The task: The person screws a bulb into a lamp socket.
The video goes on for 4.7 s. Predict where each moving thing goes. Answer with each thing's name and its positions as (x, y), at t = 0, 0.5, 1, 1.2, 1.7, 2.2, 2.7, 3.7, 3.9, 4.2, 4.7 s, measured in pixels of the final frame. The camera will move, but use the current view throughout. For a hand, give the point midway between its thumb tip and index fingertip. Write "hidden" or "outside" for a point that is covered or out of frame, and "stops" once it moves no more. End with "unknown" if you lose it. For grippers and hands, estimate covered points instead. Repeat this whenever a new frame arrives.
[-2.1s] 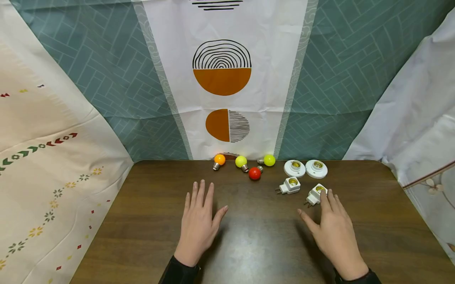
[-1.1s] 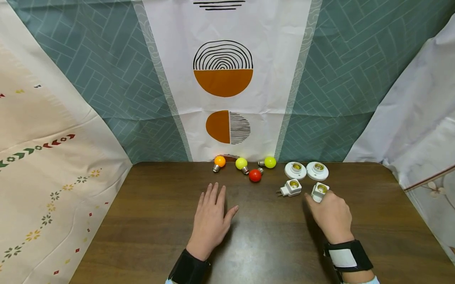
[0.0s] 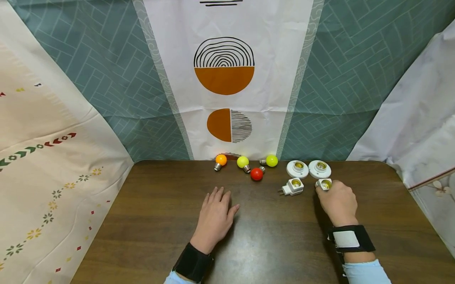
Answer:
white plug-in lamp socket: (324, 185) (319, 182) (292, 192) (286, 196) (283, 198) (282, 196) (279, 198) (274, 196) (273, 195) stops
red light bulb: (257, 174) (257, 174) (257, 174) (257, 174) (257, 174) (256, 176) (251, 188) (245, 178) (247, 177) (252, 177) (260, 181)
left hand: (232, 199) (234, 191) (251, 182) (257, 181) (262, 178) (262, 185) (254, 189) (248, 178) (249, 176) (253, 177) (261, 181)
right hand: (323, 189) (319, 182) (289, 192) (282, 195) (280, 197) (279, 197) (276, 199) (272, 197) (270, 195) (267, 195) (265, 193)

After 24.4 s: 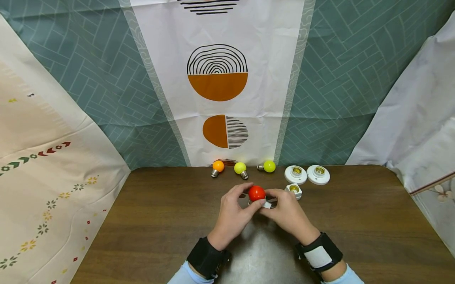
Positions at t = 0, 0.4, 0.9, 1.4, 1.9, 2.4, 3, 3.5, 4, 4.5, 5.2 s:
white plug-in lamp socket: (266, 204) (265, 205) (265, 205) (265, 205) (265, 204) (265, 205) (264, 203) (261, 206) (260, 209) (258, 211) (233, 190)
red light bulb: (257, 193) (256, 194) (256, 194) (257, 194) (257, 193) (257, 193) (258, 194) (256, 197) (255, 201) (254, 203) (226, 187)
left hand: (257, 192) (257, 194) (258, 194) (258, 192) (258, 193) (258, 193) (253, 192) (250, 196) (253, 206) (251, 207) (223, 193)
right hand: (257, 202) (255, 203) (255, 203) (256, 203) (255, 202) (255, 204) (255, 202) (253, 204) (252, 209) (251, 210) (259, 199)

